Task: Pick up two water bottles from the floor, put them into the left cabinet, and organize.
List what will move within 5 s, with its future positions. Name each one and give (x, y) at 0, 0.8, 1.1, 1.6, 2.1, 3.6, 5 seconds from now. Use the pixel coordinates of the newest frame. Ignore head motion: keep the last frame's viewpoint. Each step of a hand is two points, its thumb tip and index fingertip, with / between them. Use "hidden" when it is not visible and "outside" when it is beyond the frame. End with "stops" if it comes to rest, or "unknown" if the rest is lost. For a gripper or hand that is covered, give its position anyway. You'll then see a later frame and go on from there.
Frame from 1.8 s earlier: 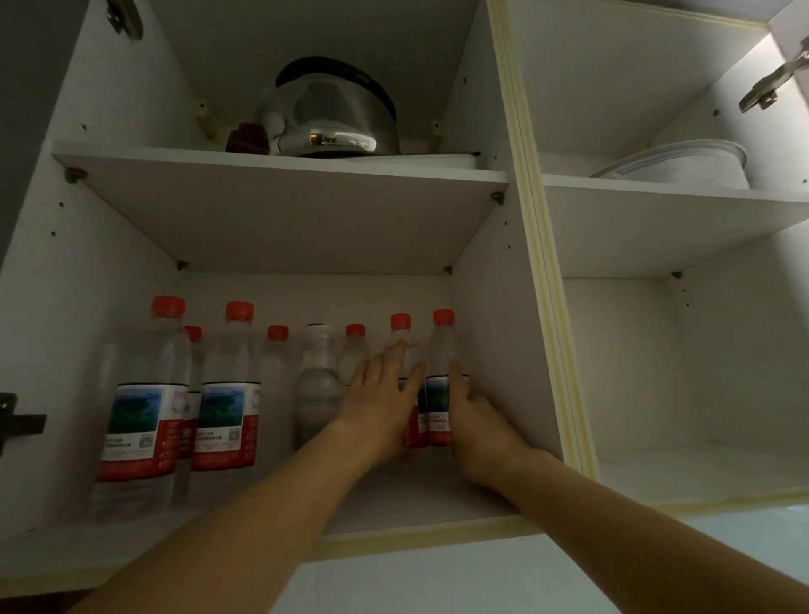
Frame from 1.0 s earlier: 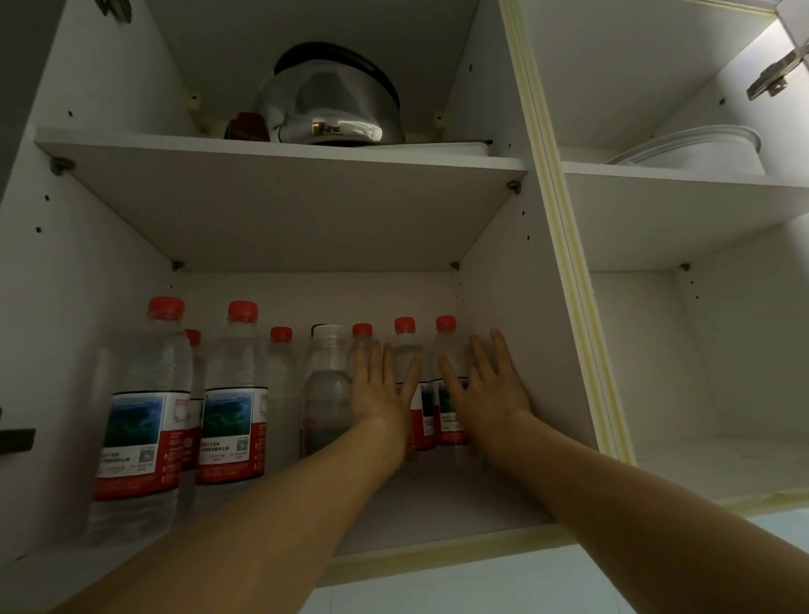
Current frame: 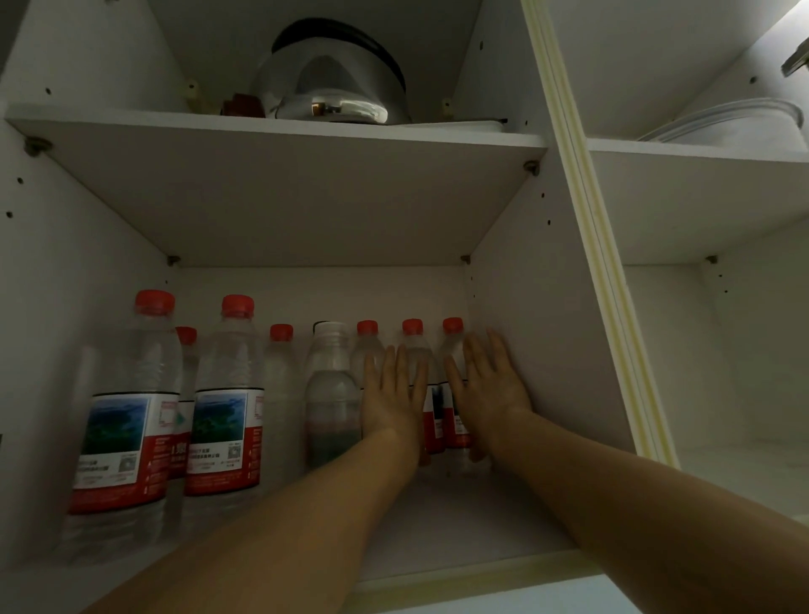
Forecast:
red-capped water bottle with red label: (459, 395) (471, 395) (476, 388) (473, 378) stops
clear bottle with wide whitish cap: (331, 403) (331, 403) (331, 403) (331, 403) (325, 419) (479, 403) (523, 407)
red-capped water bottle with landscape label: (226, 420) (226, 420) (226, 420) (226, 420) (231, 410) (415, 397) (449, 398)
left hand: (419, 441)/(417, 353) (445, 430)/(417, 349) (414, 407)/(401, 352) (268, 394)/(222, 331) (283, 420)/(226, 337) (433, 426)/(398, 366) (426, 377)/(412, 373)
right hand: (463, 439)/(450, 348) (452, 402)/(447, 338) (447, 414)/(431, 361) (326, 429)/(364, 369) (306, 459)/(347, 388) (464, 489)/(450, 350) (486, 429)/(486, 411)

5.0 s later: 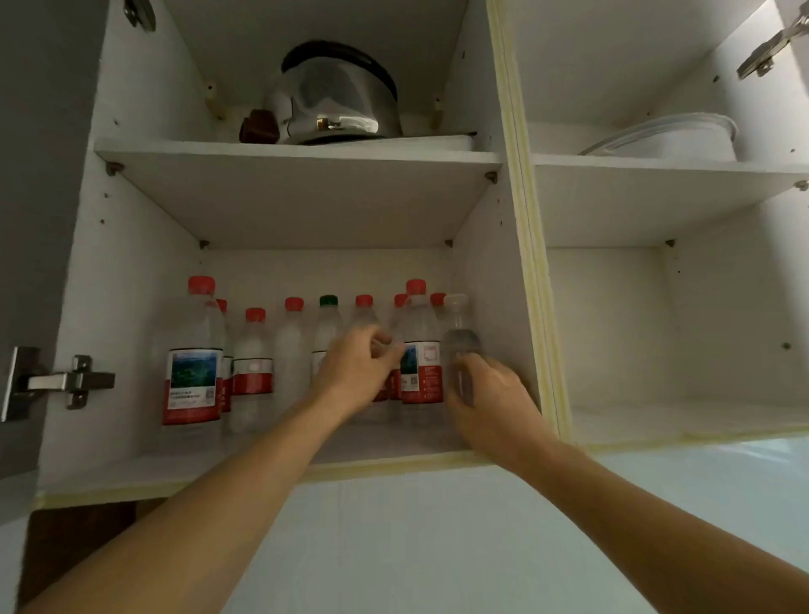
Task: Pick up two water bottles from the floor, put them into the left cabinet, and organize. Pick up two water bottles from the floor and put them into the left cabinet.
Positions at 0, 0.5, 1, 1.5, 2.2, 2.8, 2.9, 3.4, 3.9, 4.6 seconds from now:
left hand: (402, 341)/(393, 338) (361, 532)/(387, 568) unknown
right hand: (441, 377)/(444, 365) outside unknown

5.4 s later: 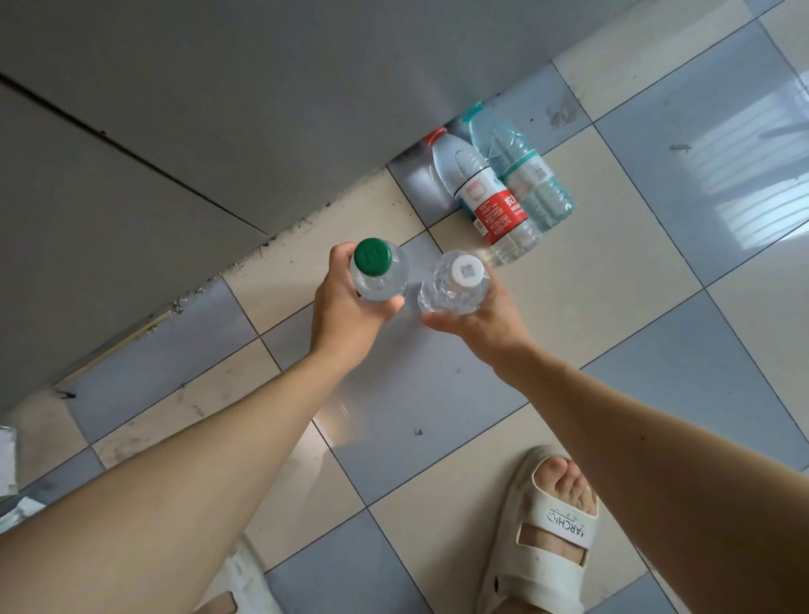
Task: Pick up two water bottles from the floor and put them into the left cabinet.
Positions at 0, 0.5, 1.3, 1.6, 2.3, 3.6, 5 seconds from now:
green-capped water bottle: (378, 271) (333, 242) hidden hidden hidden hidden hidden
clear white-capped plastic bottle: (454, 285) (525, 274) hidden hidden hidden hidden hidden
left hand: (401, 298)/(368, 262) (403, 310)/(325, 203) unknown
right hand: (425, 324)/(444, 273) (474, 350)/(501, 246) unknown

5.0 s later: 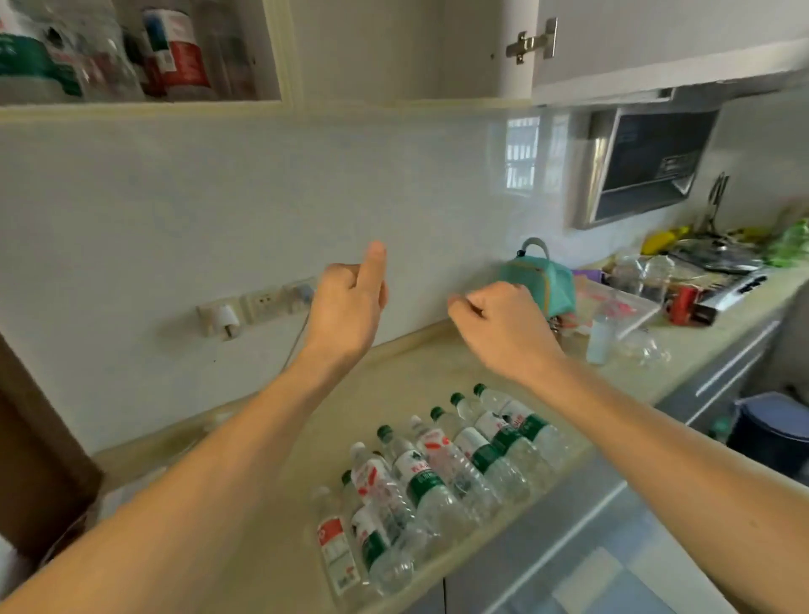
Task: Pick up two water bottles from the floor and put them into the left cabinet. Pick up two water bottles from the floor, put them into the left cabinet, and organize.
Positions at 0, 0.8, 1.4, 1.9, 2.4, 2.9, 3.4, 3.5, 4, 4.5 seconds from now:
left hand: (379, 240)/(370, 313) (585, 576)/(586, 588) outside outside outside outside outside outside outside outside
right hand: (455, 295)/(493, 333) (634, 601)/outside outside outside outside outside outside outside outside outside

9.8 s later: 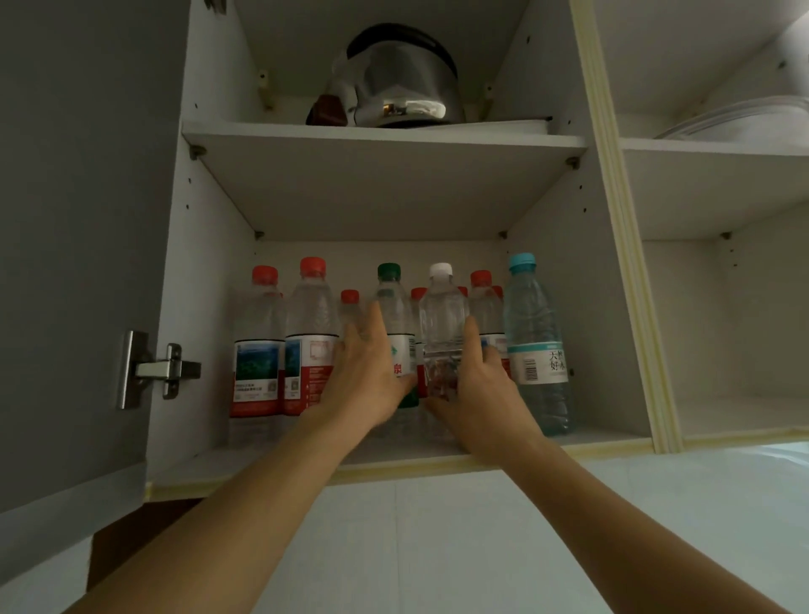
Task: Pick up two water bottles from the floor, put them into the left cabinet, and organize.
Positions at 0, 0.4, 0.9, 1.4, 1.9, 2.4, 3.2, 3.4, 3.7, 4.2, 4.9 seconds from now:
green-capped water bottle: (393, 348) (397, 349) (403, 349) (403, 351) (404, 349) (403, 348) (416, 343) (425, 339) stops
clear white-capped plastic bottle: (444, 351) (441, 348) (444, 349) (445, 350) (447, 348) (444, 345) (458, 340) (475, 335) stops
teal water bottle with blue cap: (535, 347) (535, 347) (535, 347) (535, 347) (535, 347) (535, 347) (535, 347) (535, 347) (533, 349) (436, 352) (372, 357)
left hand: (420, 377)/(380, 292) (421, 384)/(382, 330) (426, 385)/(388, 342) (421, 387)/(391, 345) (421, 401)/(382, 335) (418, 398)/(381, 336) (416, 389)/(394, 348) (406, 342)/(396, 307) (363, 331)/(325, 282) (339, 377)/(294, 314) (334, 414)/(308, 331)
right hand: (424, 395)/(467, 310) (430, 399)/(462, 321) (438, 399)/(468, 329) (444, 394)/(468, 335) (442, 406)/(430, 314) (430, 411)/(432, 295) (432, 377)/(423, 298) (457, 362)/(460, 301) (509, 380)/(532, 306) (423, 393)/(440, 327) (368, 413)/(375, 298)

